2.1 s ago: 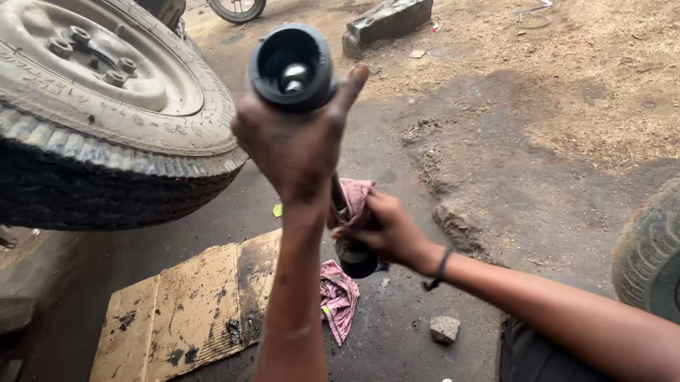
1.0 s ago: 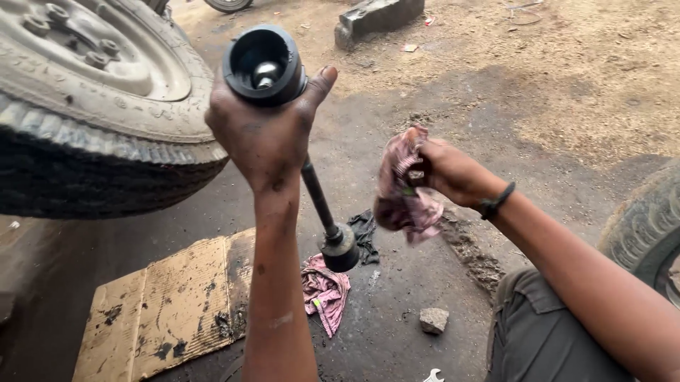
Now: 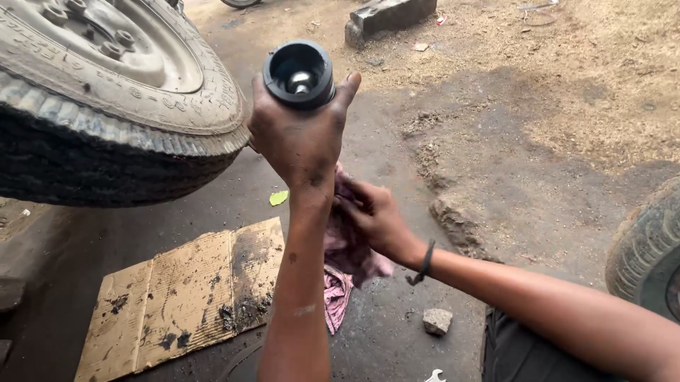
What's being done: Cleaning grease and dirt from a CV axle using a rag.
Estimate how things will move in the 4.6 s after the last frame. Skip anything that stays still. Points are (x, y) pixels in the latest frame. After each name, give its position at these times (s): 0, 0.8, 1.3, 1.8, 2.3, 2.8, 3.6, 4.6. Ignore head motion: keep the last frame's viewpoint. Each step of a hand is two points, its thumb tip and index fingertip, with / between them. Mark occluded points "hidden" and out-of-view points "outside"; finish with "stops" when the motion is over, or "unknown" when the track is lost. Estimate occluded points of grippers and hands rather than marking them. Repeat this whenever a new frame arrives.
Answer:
CV axle with black rubber boots: (310, 138) (362, 129) (327, 155) (323, 144) (315, 157) (314, 177) (285, 207) (399, 168)
pink striped rag: (353, 236) (364, 254) (360, 239) (399, 209) (367, 233) (415, 247) (370, 297) (402, 226)
left hand: (356, 78)/(298, 73) (427, 72)/(359, 51) (348, 72)/(306, 70) (313, 61)/(273, 50) (301, 63)/(258, 63) (266, 73)/(261, 70) (264, 79)/(226, 76) (299, 159)/(292, 166)
right hand: (341, 200)/(334, 180) (350, 219)/(349, 214) (353, 220)/(354, 196) (397, 176)/(387, 169) (351, 213)/(350, 197) (391, 224)/(378, 227) (356, 275)/(348, 273) (386, 201)/(396, 205)

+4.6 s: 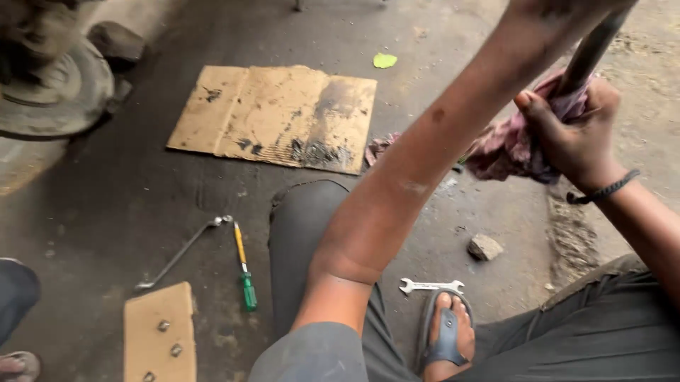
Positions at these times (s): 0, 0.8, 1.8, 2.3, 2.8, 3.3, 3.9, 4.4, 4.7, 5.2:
CV axle with black rubber boots: (590, 53) outside outside outside outside outside outside outside outside outside
pink striped rag: (526, 138) (522, 119) (444, 147) (454, 162) (511, 122) (476, 181) (485, 180) (582, 106) (503, 164) (507, 154)
left hand: outside/(449, 4) outside outside outside outside outside outside outside outside outside
right hand: (528, 101)/(534, 112) (567, 52)/(562, 64) (428, 157)/(436, 127) (472, 160)/(465, 139) (535, 98)/(518, 82) (480, 178)/(465, 161) (490, 136)/(476, 136) (621, 57)/(584, 70) (528, 145)/(504, 139) (552, 106)/(529, 100)

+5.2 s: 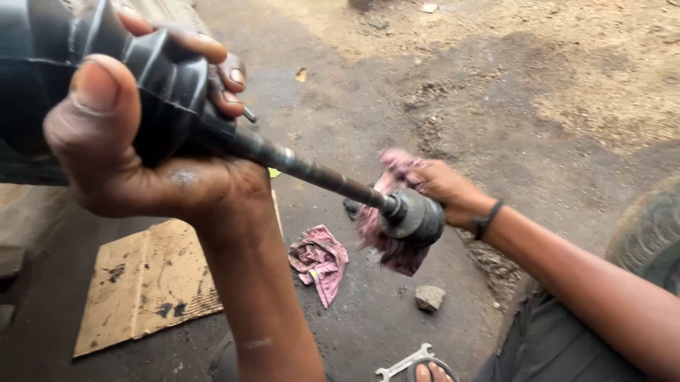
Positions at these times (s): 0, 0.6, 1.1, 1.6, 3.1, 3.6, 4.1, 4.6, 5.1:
CV axle with black rubber boots: (255, 149) (244, 131) (282, 119) (355, 162) (376, 223) (366, 223) (367, 174) (366, 179) (351, 191)
pink striped rag: (391, 212) (384, 196) (437, 141) (376, 237) (351, 240) (332, 236) (304, 223) (331, 222) (314, 226)
left hand: (107, 91)/(158, 40) (102, 78)/(152, 56) (143, 54)/(204, 46) (299, 100)/(285, 108) (346, 241)/(345, 231) (317, 244)/(313, 239) (269, 251)/(287, 231) (327, 236)/(319, 233) (326, 249)/(319, 251)
right hand: (404, 165)/(386, 165) (375, 215)/(379, 172) (441, 161)/(434, 164) (380, 204)/(374, 210) (352, 216)/(339, 221) (347, 212)/(342, 210) (340, 204)/(336, 199) (348, 202)/(347, 203) (336, 198)/(314, 191)

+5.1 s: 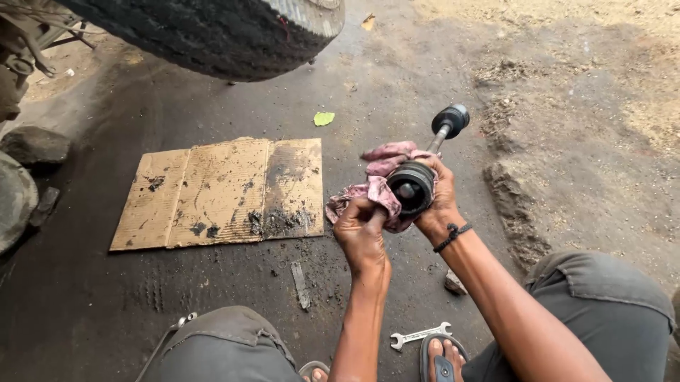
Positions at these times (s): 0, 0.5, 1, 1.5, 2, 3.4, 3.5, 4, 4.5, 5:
CV axle with black rubber boots: (431, 154) (414, 166) (414, 164) (410, 160) (422, 138) (438, 120) (438, 118) (446, 110) (445, 107) (443, 126)
pink striped rag: (382, 183) (389, 179) (378, 185) (392, 174) (392, 165) (389, 165) (387, 165) (374, 172) (395, 167) (380, 180)
left hand: (388, 208)/(382, 208) (400, 195)/(398, 190) (391, 207)/(390, 205) (397, 173)/(397, 168) (409, 226)/(410, 232) (386, 180)/(381, 188) (378, 179)/(377, 190) (330, 179)/(338, 170) (397, 191)/(385, 189) (337, 187)/(338, 195)
right hand: (415, 158)/(390, 147) (409, 160)/(384, 161) (415, 154)/(373, 150) (412, 158)/(406, 159) (412, 143)/(380, 120) (418, 148)/(414, 151) (419, 151)/(421, 157) (435, 138)/(433, 146) (445, 147)/(458, 166) (440, 142)/(425, 136)

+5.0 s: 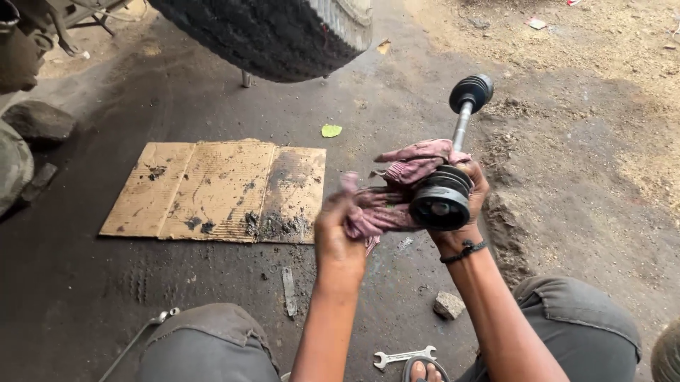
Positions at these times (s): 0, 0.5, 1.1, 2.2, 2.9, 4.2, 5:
CV axle with black rubber boots: (457, 146) (448, 150) (410, 198) (394, 176) (372, 167) (389, 173) (398, 184)
pink striped rag: (391, 191) (400, 179) (383, 228) (421, 215) (425, 159) (435, 149) (449, 149)
left hand: (348, 194)/(349, 202) (406, 228)/(397, 216) (383, 223)/(376, 181) (407, 175)/(401, 145) (392, 155)/(360, 124) (409, 166)/(378, 140) (416, 192)/(406, 146)
right hand: (453, 161)/(439, 153) (444, 162)/(435, 161) (404, 180)/(396, 181) (437, 185)/(418, 200) (448, 142)/(439, 134) (458, 115)/(425, 117) (460, 117)/(432, 129)

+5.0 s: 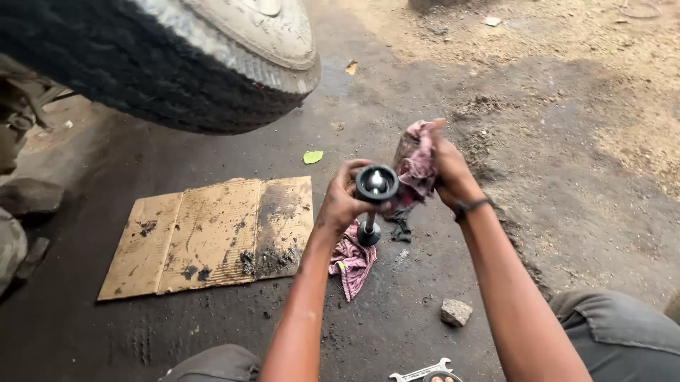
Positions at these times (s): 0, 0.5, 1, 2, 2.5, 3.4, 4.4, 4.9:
CV axle with black rubber boots: (372, 208) (370, 202) (369, 217) (367, 205) (351, 196) (366, 208) (376, 199) (393, 203)
pink striped rag: (416, 164) (393, 194) (409, 207) (394, 190) (426, 149) (400, 180) (373, 156) (374, 184)
left hand: (390, 214)/(374, 168) (379, 193)/(374, 172) (361, 221)/(381, 192) (368, 172)/(368, 168) (374, 178)/(321, 167) (412, 193)/(359, 162) (401, 184)/(364, 174) (368, 182)/(357, 191)
right hand: (420, 131)/(397, 147) (388, 173)/(387, 156) (395, 170)/(395, 162) (387, 157)/(391, 153) (442, 119)/(441, 129) (392, 153)/(399, 142) (383, 172)/(410, 142) (427, 145)/(415, 152)

